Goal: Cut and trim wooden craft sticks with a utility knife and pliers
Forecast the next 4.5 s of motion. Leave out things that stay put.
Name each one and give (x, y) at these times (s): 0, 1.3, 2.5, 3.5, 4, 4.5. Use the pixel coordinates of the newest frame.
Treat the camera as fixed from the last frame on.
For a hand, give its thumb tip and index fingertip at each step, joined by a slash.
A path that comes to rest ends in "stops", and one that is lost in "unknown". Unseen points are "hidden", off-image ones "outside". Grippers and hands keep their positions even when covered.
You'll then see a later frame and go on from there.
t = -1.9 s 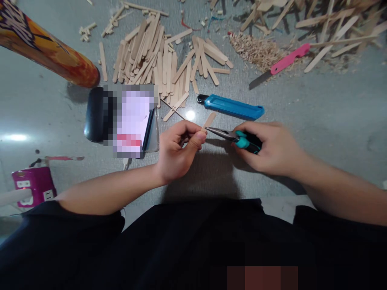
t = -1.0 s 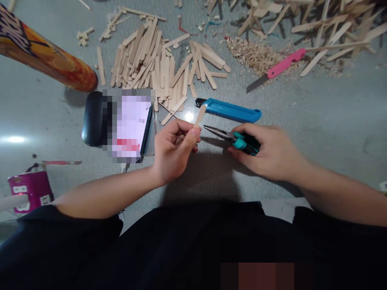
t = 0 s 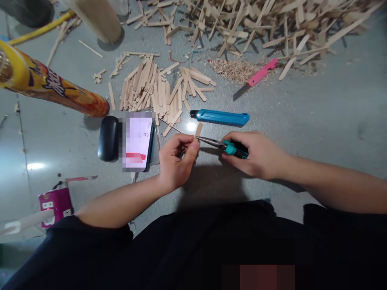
left hand: (199, 141)/(198, 145) (204, 147)/(192, 151) (203, 136)/(193, 146) stops
right hand: (223, 156)/(224, 153) (230, 150)/(223, 142) (226, 152)/(222, 144) (225, 150)/(222, 151) unknown

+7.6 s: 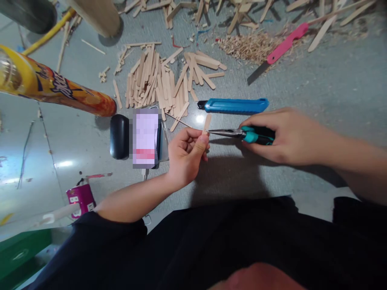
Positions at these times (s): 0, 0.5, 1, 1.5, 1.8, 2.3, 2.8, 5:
needle-nose pliers with teal and black handles: (242, 134) (241, 135) (241, 134) (240, 137) (242, 140) (244, 137) (242, 126) (245, 125)
left hand: (212, 131)/(204, 139) (215, 131)/(205, 140) (215, 131)/(205, 139) (216, 133)/(206, 141) (211, 135)/(205, 140) (209, 127)/(200, 136) (211, 128)/(205, 137) (210, 130)/(195, 136)
right hand: (243, 143)/(248, 146) (243, 142)/(248, 145) (240, 143)/(247, 147) (239, 147)/(243, 149) (239, 155)/(250, 157) (237, 154)/(250, 157) (247, 133)/(242, 117) (256, 120)/(244, 107)

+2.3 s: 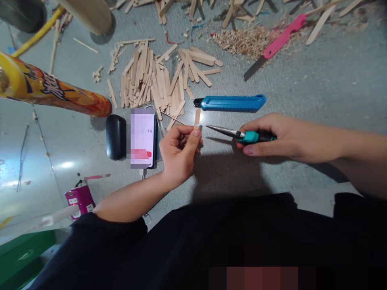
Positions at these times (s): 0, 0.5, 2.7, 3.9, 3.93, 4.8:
needle-nose pliers with teal and black handles: (241, 135) (239, 124) (242, 123) (245, 122) (246, 121) (239, 132)
wooden craft stick: (197, 119) (202, 120) (209, 126) (208, 114) (206, 113) (210, 114)
left hand: (205, 126)/(196, 135) (207, 127)/(201, 136) (206, 129)/(192, 135) (213, 134)/(204, 133) (212, 133)/(202, 133) (209, 132)/(204, 137)
right hand: (234, 153)/(247, 155) (244, 131)/(239, 114) (253, 117)/(240, 104) (265, 118)/(249, 102) (263, 119)/(250, 103) (245, 139)/(240, 135)

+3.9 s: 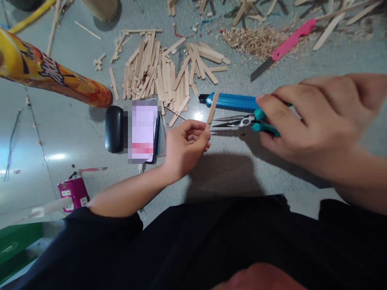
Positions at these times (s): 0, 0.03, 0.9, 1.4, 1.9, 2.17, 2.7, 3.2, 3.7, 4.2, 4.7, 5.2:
needle-nose pliers with teal and black handles: (249, 122) (250, 120) (242, 132) (242, 131) (242, 132) (241, 132) (241, 135) (241, 141) (241, 135) (244, 125) (241, 130) (242, 132)
wooden craft stick: (212, 111) (211, 110) (216, 110) (219, 110) (219, 111) (216, 111) (218, 118) (218, 134) (215, 122) (206, 114) (215, 111) (220, 116)
left hand: (216, 132)/(207, 130) (216, 131)/(205, 130) (214, 129)/(207, 134) (212, 129)/(208, 134) (211, 131)/(208, 135) (211, 131)/(207, 136) (210, 133)/(206, 137) (213, 135)/(206, 142) (218, 134)/(200, 138) (212, 128)/(195, 134) (216, 128)/(203, 133) (215, 131)/(206, 133)
right hand: (270, 119)/(256, 102) (268, 119)/(256, 102) (247, 139)/(242, 135) (247, 138)/(241, 133) (247, 140)/(242, 130) (248, 139)/(243, 128) (249, 143)/(240, 134) (248, 146)/(245, 150) (248, 142)/(240, 138) (250, 132)/(241, 125) (249, 137)/(240, 133) (247, 138)/(239, 135)

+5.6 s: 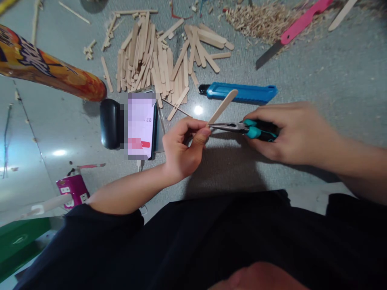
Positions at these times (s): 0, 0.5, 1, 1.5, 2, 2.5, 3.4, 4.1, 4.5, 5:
wooden craft stick: (223, 107) (219, 112) (216, 102) (222, 105) (221, 107) (224, 126) (220, 101) (215, 104) (213, 107) (215, 104)
left hand: (211, 128)/(210, 131) (219, 125)/(204, 132) (217, 122)/(202, 128) (214, 125)/(208, 129) (213, 128)/(208, 131) (220, 133)/(205, 137) (217, 121)/(204, 128) (221, 126)/(201, 132) stops
right hand: (250, 135)/(245, 132) (251, 136)/(248, 137) (251, 133)/(246, 129) (250, 135)/(244, 130) (250, 138)/(242, 129) (250, 138)/(246, 137) (252, 132)/(242, 123) (247, 129)/(241, 116) (247, 134)/(236, 122) (246, 129)/(239, 116)

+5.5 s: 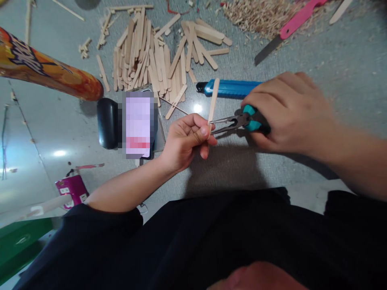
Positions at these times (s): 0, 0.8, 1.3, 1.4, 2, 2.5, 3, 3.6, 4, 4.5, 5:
needle-nose pliers with teal and black handles: (243, 119) (243, 122) (243, 125) (243, 125) (244, 123) (243, 126) (250, 110) (255, 125) (253, 120) (261, 114) (259, 124)
wooden craft stick: (213, 101) (209, 103) (208, 106) (208, 106) (208, 103) (210, 107) (209, 103) (232, 159) (232, 156) (233, 122) (215, 116)
left hand: (222, 125)/(202, 132) (224, 127)/(204, 134) (225, 126)/(201, 137) (225, 126)/(202, 137) (225, 130)/(204, 136) (226, 131)/(205, 138) (225, 124)/(206, 130) (214, 137)/(219, 139) (217, 143)/(222, 139) (232, 142)/(219, 138) (194, 120)/(194, 127)
right hand: (248, 126)/(242, 107) (247, 128)/(233, 106) (247, 131)/(235, 111) (248, 131)/(236, 110) (252, 132)/(232, 109) (250, 127)/(237, 115) (257, 122)/(243, 104) (231, 170)/(243, 152) (226, 163)/(240, 145) (226, 138)/(237, 133) (248, 136)/(250, 133)

